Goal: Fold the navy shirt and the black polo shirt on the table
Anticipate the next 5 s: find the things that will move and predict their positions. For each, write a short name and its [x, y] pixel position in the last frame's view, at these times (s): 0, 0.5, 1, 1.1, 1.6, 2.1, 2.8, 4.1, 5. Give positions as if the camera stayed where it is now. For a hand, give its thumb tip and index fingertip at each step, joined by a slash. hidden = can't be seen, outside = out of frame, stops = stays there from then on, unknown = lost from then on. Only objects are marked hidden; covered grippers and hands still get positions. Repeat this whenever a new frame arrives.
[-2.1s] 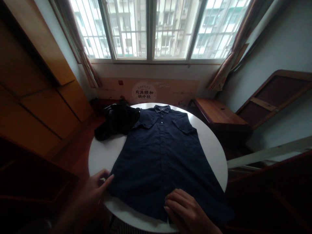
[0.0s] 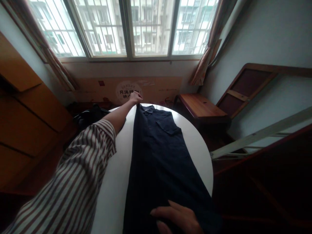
navy button-up shirt: [161, 162] [174, 173] [172, 173] [172, 172] [162, 164] [162, 164] [155, 169] [153, 155] [154, 156]
left hand: [137, 101]/[139, 100] [176, 110]/[177, 109] unknown

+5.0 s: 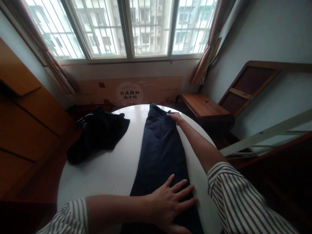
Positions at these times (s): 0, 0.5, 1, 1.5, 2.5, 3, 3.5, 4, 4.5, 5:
navy button-up shirt: [162, 159] [162, 158] [161, 160] [161, 163] [162, 177] [163, 179] [168, 193] [162, 150] [163, 151] [166, 149]
left hand: outside/[201, 199] [190, 233]/[200, 198] [189, 233]/[201, 202] outside/[205, 215] [128, 230]/outside outside/[144, 230] unknown
right hand: [166, 115]/[167, 115] [165, 114]/[170, 110] [153, 121]/[154, 118] [147, 138]/[145, 131] outside outside/[181, 232] outside [174, 124]/[175, 125] [164, 133]/[164, 127] [148, 212]/[143, 171]

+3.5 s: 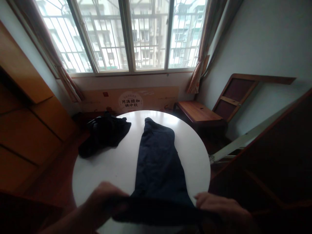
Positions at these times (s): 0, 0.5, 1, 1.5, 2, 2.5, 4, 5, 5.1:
navy button-up shirt: [160, 169] [159, 146] [159, 148] [162, 146] [161, 149] [161, 148] [159, 144] [156, 149] [156, 151]
right hand: [205, 216]/[194, 212] [168, 124]/[169, 126] [159, 132]/[160, 127] [146, 190]/[142, 162] [148, 194]/[140, 187] [158, 134]/[159, 129] [146, 167]/[142, 159] [168, 134]/[173, 123] [168, 136]/[168, 125]

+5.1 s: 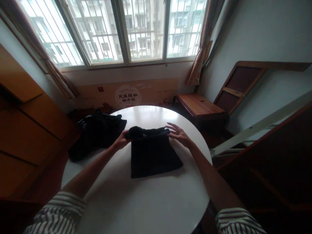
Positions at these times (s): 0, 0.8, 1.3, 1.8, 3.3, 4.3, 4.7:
navy button-up shirt: [153, 152] [152, 162] [153, 165] [154, 166] [145, 157] [151, 155] [149, 165]
left hand: [136, 139]/[137, 134] [139, 150]/[142, 146] [137, 172]/[147, 166] [134, 188]/[151, 172] [136, 183]/[139, 171] [142, 144]/[143, 140] [158, 150]/[161, 144]
right hand: [166, 135]/[166, 122] [160, 146]/[153, 134] [170, 155]/[158, 154] [177, 157]/[165, 158] [168, 170]/[155, 162] [127, 192]/[127, 163] [120, 233]/[118, 185]

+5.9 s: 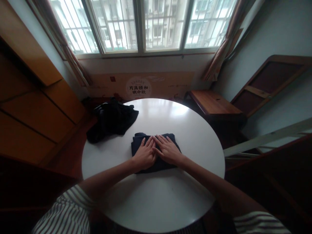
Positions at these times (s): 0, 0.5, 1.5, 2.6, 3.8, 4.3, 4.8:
navy button-up shirt: [156, 157] [156, 153] [153, 140] [149, 147] [150, 146] [151, 147] [153, 143]
left hand: [158, 153]/[159, 140] [142, 158]/[137, 144] [142, 132]/[141, 129] [146, 161]/[151, 158] [143, 167]/[148, 161] [138, 162]/[151, 161] [143, 155]/[154, 149]
right hand: [153, 148]/[152, 137] [174, 149]/[171, 139] [181, 149]/[179, 139] [145, 146]/[140, 139] [162, 128]/[158, 128] [154, 130]/[151, 127] [179, 115]/[169, 119]

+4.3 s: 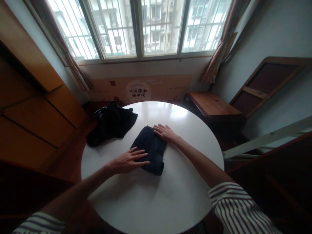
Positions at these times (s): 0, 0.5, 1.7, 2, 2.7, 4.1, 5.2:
navy button-up shirt: [150, 149] [153, 145] [151, 141] [149, 139] [156, 148] [191, 139] [195, 138]
left hand: [138, 164]/[150, 163] [142, 157]/[153, 152] [137, 138]/[136, 136] [140, 127]/[139, 124] [160, 125]/[158, 126] [191, 121]/[186, 122] [135, 111]/[132, 106]
right hand: [153, 132]/[150, 129] [177, 117]/[168, 121] [161, 135]/[162, 133] [160, 135]/[166, 139] [152, 139]/[150, 137] [178, 158]/[173, 148] [163, 146]/[160, 146]

